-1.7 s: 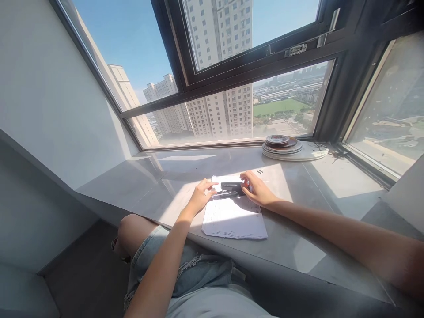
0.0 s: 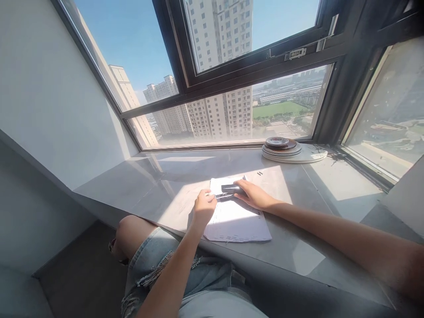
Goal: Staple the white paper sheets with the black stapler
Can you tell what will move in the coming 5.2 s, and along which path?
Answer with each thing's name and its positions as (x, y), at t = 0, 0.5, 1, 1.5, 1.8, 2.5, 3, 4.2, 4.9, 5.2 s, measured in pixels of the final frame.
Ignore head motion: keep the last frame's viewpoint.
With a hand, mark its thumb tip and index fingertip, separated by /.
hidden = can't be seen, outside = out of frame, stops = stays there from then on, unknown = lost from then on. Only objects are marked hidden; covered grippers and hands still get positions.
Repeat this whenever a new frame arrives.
black stapler: (231, 191) (232, 193) (261, 194) (262, 194) (262, 194) (262, 194) (262, 194) (232, 196) stops
right hand: (236, 194)/(233, 187) (236, 195)/(237, 192) (263, 203)/(262, 196) (255, 176)/(254, 176) (251, 181)/(247, 177) (200, 187)/(193, 183) (223, 193)/(212, 189) (235, 183)/(235, 190) (233, 188)/(232, 191) (233, 198)/(235, 194)

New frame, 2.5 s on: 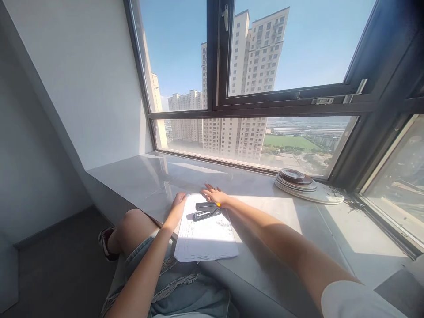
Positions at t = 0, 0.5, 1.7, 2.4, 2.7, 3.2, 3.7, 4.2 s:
black stapler: (207, 210) (207, 210) (239, 216) (236, 216) (236, 215) (233, 218) (233, 214) (234, 213)
left hand: (184, 196)/(187, 193) (190, 199)/(193, 198) (231, 224)/(226, 213) (228, 224)/(223, 213) (227, 222)/(220, 206) (222, 215)/(218, 206) (219, 209)/(220, 210) (227, 216)/(229, 224)
right hand: (207, 198)/(201, 192) (231, 210)/(220, 203) (248, 203)/(246, 210) (245, 208)/(242, 211) (242, 218)/(244, 215) (248, 224)/(236, 223) (248, 218)/(238, 214) (240, 217)/(240, 212)

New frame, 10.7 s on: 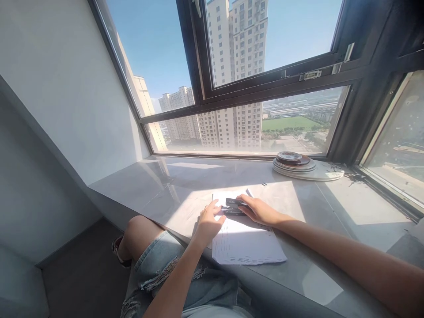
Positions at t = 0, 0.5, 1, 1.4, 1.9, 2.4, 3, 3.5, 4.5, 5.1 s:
black stapler: (235, 207) (236, 206) (248, 198) (258, 192) (253, 203) (251, 210) stops
white paper sheets: (244, 231) (244, 231) (238, 227) (224, 218) (215, 212) (215, 215) (217, 216) (218, 218) (216, 215) (216, 214)
left hand: (224, 218)/(219, 200) (209, 205)/(211, 197) (217, 212)/(220, 204) (207, 210)/(213, 207) (235, 222)/(243, 214) (231, 229)/(248, 223) (230, 229)/(248, 222) (232, 231)/(247, 222) (232, 223)/(243, 217) (226, 225)/(242, 218)
right hand: (240, 207)/(237, 204) (240, 208)/(235, 202) (248, 200)/(245, 192) (260, 196)/(260, 194) (257, 206)/(259, 203) (241, 197)/(258, 208) (243, 195)/(258, 207) stops

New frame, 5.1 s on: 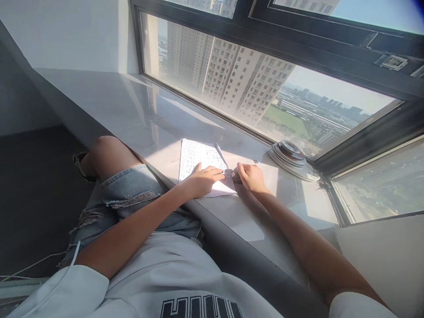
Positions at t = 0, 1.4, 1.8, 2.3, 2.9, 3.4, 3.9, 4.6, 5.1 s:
left hand: (208, 180)/(224, 180) (212, 183)/(215, 188) (212, 183)/(216, 188) (212, 183)/(216, 188) (212, 182)/(215, 188) (213, 183)/(219, 185) (215, 183)/(221, 182) (215, 181)/(221, 179) (214, 180)/(221, 178)
right hand: (237, 164)/(243, 177) (236, 164)/(243, 177) (236, 164)/(243, 177) (234, 166)/(240, 178) (234, 167)/(239, 178) (232, 168)/(235, 174) stops

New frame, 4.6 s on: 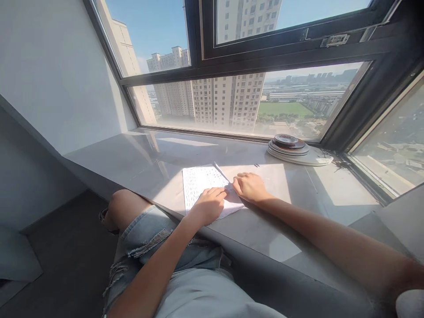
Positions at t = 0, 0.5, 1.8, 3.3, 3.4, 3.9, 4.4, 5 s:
black stapler: (235, 188) (237, 188) (236, 188) (237, 184) (232, 182) (201, 175) (265, 184) (264, 183)
white paper sheets: (209, 191) (210, 193) (208, 193) (205, 191) (205, 190) (255, 208) stops
left hand: (222, 201)/(228, 197) (220, 200)/(227, 195) (218, 202)/(222, 189) (215, 199)/(222, 197) (213, 195)/(220, 195) (169, 187)/(172, 179) stops
right hand: (234, 180)/(238, 187) (238, 176)/(240, 186) (238, 175)/(240, 186) (242, 168)/(242, 181) (234, 164)/(237, 178) (197, 164)/(204, 177) (261, 162)/(261, 173) (251, 175)/(246, 167)

